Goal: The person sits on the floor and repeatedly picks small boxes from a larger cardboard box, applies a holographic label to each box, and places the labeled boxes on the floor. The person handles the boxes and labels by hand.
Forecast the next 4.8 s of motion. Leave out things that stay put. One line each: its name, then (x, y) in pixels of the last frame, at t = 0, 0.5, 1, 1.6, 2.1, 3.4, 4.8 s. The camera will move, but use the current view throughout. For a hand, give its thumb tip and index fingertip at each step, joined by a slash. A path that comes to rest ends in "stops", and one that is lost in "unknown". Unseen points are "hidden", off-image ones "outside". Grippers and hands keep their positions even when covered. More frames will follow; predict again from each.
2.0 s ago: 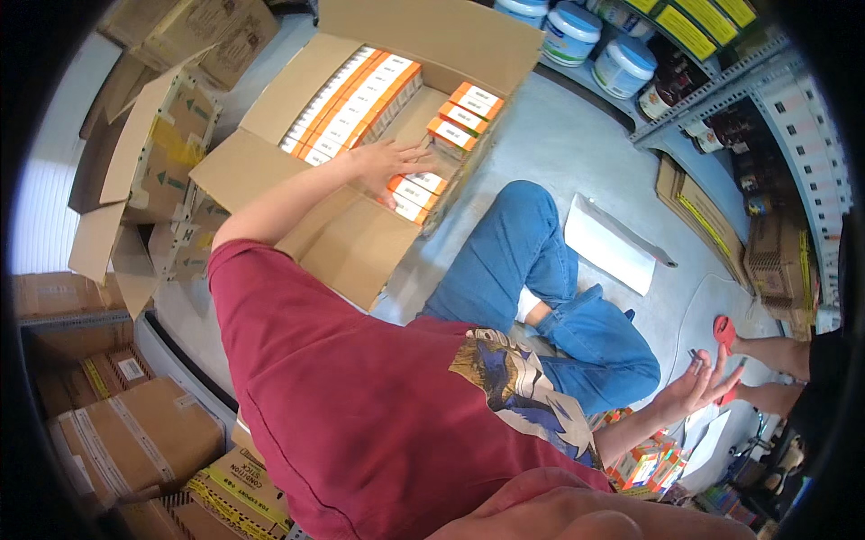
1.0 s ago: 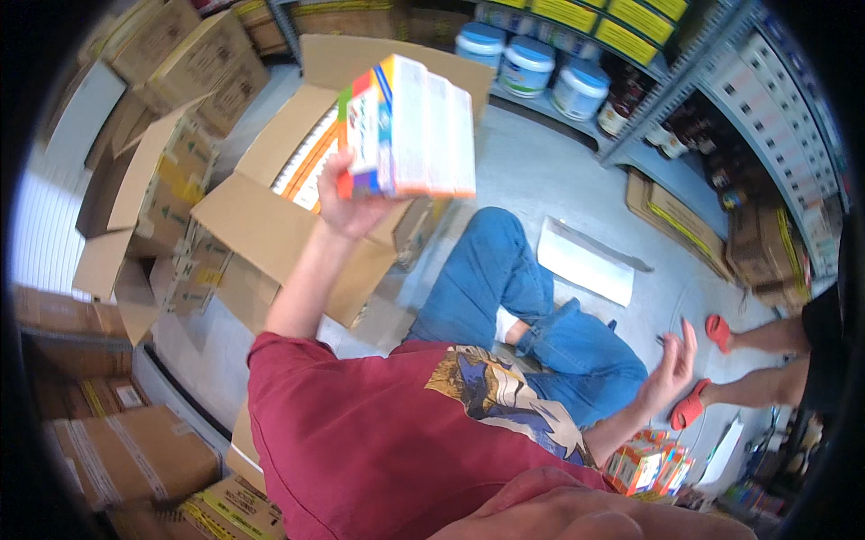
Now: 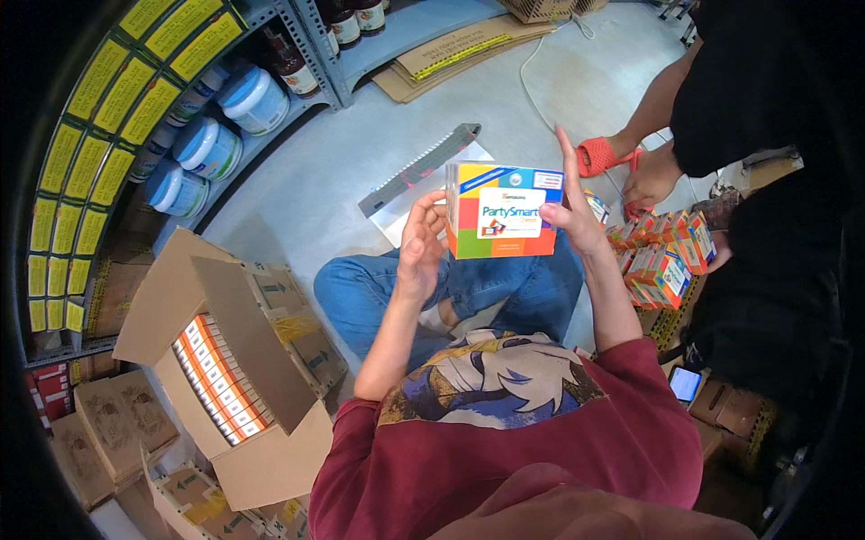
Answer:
stack of colorful PartySmart boxes: (504, 209) (478, 190) (481, 189) (480, 191) (481, 207) (469, 184) (455, 180)
left hand: (427, 244)/(443, 192) (464, 201)/(446, 188) (473, 200)/(449, 188) (465, 203)/(443, 194) (466, 232)/(438, 192) (442, 193)/(446, 183) (443, 201)/(423, 189)
right hand: (535, 209)/(562, 133) (512, 229)/(508, 215) (492, 223)/(492, 217) (486, 229)/(487, 219) (512, 224)/(530, 189) (552, 158)/(557, 136) (475, 205)/(496, 168)

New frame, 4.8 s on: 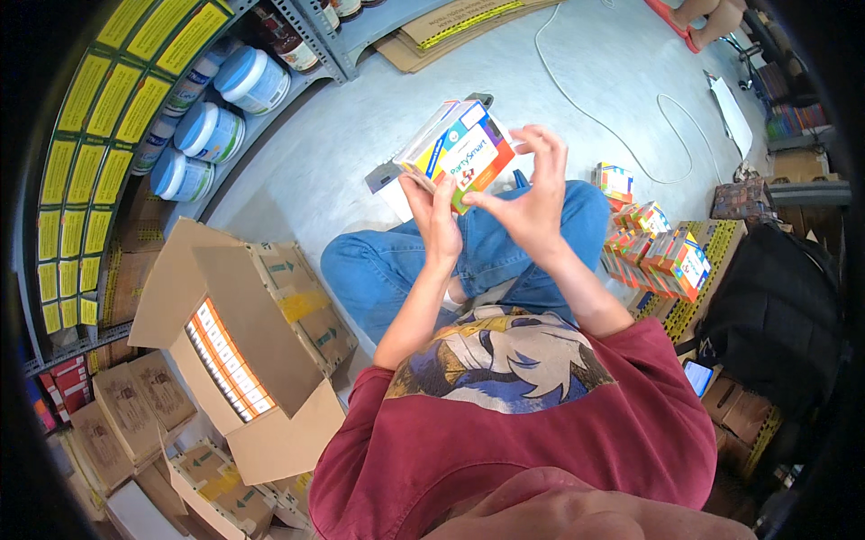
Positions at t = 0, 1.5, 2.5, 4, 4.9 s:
stack of colorful PartySmart boxes: (459, 154) (471, 152) (435, 158) (614, 181) hidden
left hand: (448, 176)/(427, 163) (470, 173)/(441, 141) (455, 178)/(415, 154) (392, 237)/(378, 211) (216, 401)/(207, 390)
right hand: (481, 181)/(504, 141) (514, 174)/(531, 165) (478, 181)/(501, 173) (608, 195)/(605, 152) (489, 128)/(483, 111)

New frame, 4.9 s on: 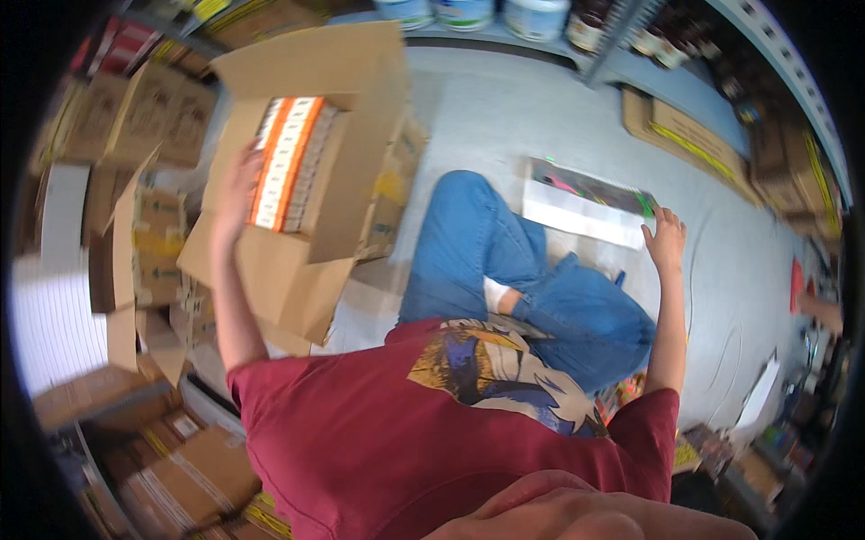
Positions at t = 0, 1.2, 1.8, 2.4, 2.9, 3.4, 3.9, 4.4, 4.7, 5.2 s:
stack of colorful PartySmart boxes: hidden hidden hidden hidden hidden hidden hidden (379, 144) (385, 143) (324, 202)
holographic label sheet: (588, 204) (594, 211) (631, 213) (601, 249) (573, 242) (549, 287) (504, 254) stops
large open cardboard box: (308, 175) (308, 175) (308, 175) (308, 175) (308, 175) (308, 175) (308, 175) (324, 171) (328, 168) (310, 161)
left hand: (257, 172)/(256, 155) (508, 219)/(509, 210) (583, 209)/(583, 208) (590, 225)/(589, 217) (559, 223)/(563, 216) (475, 225)/(489, 219) (280, 189)/(271, 174) (366, 175)/(383, 147) (365, 161)/(380, 129) (299, 241)/(263, 146)
right hand: (643, 230)/(651, 216) (584, 199)/(586, 183) (614, 246)/(625, 216) (579, 241)/(588, 223) (576, 232)/(580, 223) (522, 253)/(525, 242) (521, 211)/(519, 186) (413, 195)/(404, 140) (418, 200)/(411, 146) (472, 269)/(561, 119)

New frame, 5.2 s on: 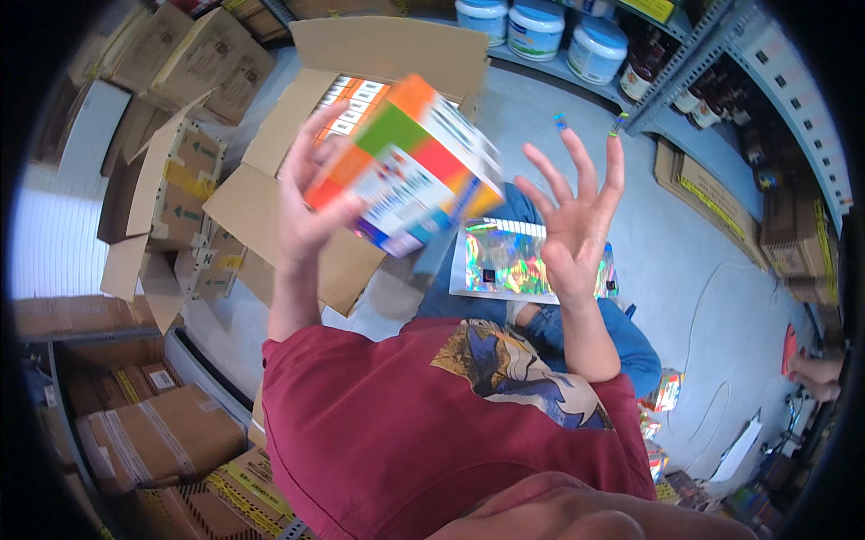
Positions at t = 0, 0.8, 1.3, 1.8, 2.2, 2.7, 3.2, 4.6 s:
stack of colorful PartySmart boxes: (404, 165) (613, 278) (602, 221) (600, 223) (599, 223) (583, 223) (603, 245) (601, 234)
left hand: (373, 194)/(348, 105) (599, 271)/(607, 260) (600, 227)/(595, 211) (598, 228)/(591, 217) (596, 228)/(591, 215) (572, 207)/(585, 209) (596, 230)/(594, 203) (593, 229)/(590, 197)
right hand: (532, 245)/(614, 140) (632, 264)/(684, 187) (605, 258)/(650, 232) (598, 257)/(653, 229) (594, 256)/(663, 228) (672, 271)/(714, 279) (643, 261)/(677, 256) (594, 263)/(595, 258)

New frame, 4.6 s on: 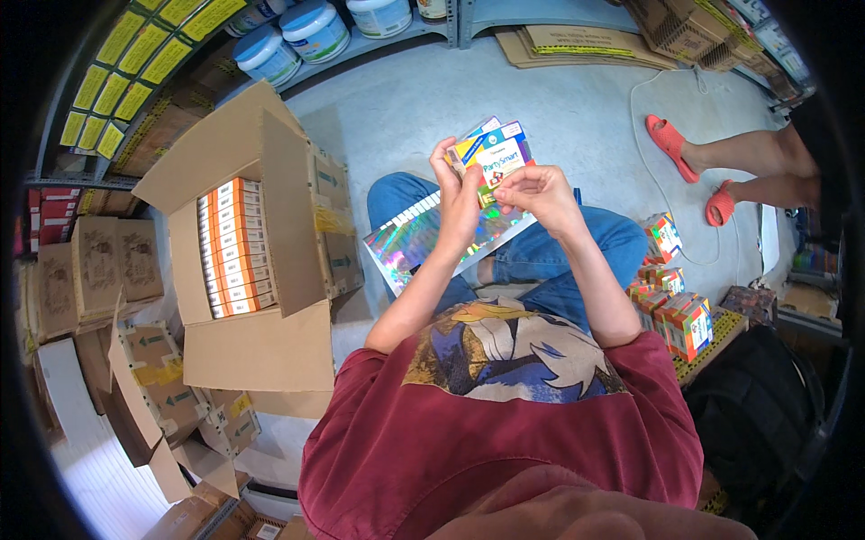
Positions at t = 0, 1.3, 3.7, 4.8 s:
stack of colorful PartySmart boxes: (492, 159) (489, 170) (670, 239) (670, 239)
holographic label sheet: (442, 235) (442, 235) (442, 235) (445, 276)
left hand: (474, 165)/(452, 139) (459, 176)/(443, 143) (294, 446)/(258, 423) (521, 225)/(503, 212)
right hand: (497, 194)/(496, 188) (528, 168)/(522, 141) (596, 105)/(639, 57) (517, 217)/(512, 208)

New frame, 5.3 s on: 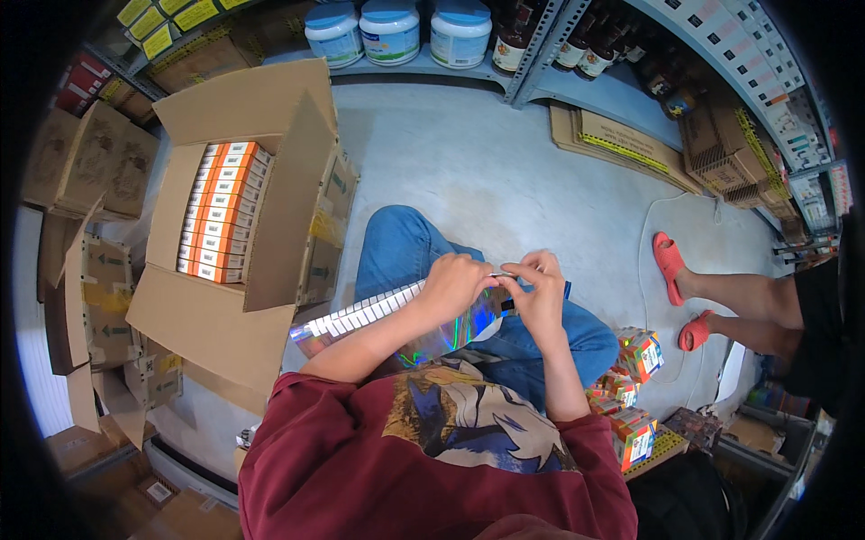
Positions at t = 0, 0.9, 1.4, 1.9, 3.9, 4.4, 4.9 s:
stack of colorful PartySmart boxes: (272, 164) (272, 164) (272, 164) (272, 164) (516, 234) (514, 228) (509, 226)
holographic label sheet: (406, 324) (397, 331) (393, 335) (383, 313) stops
left hand: (493, 284)/(481, 280) (485, 292)/(471, 285) (457, 297)/(461, 265) (310, 294)/(330, 274) (503, 237)/(499, 213) (501, 232)/(497, 208) (493, 229)/(490, 209)
right hand: (507, 278)/(508, 267) (496, 290)/(490, 282) (489, 320)/(489, 315) (301, 274)/(252, 227) (519, 279)/(565, 230) (515, 270)/(573, 220) (524, 265)/(609, 224)

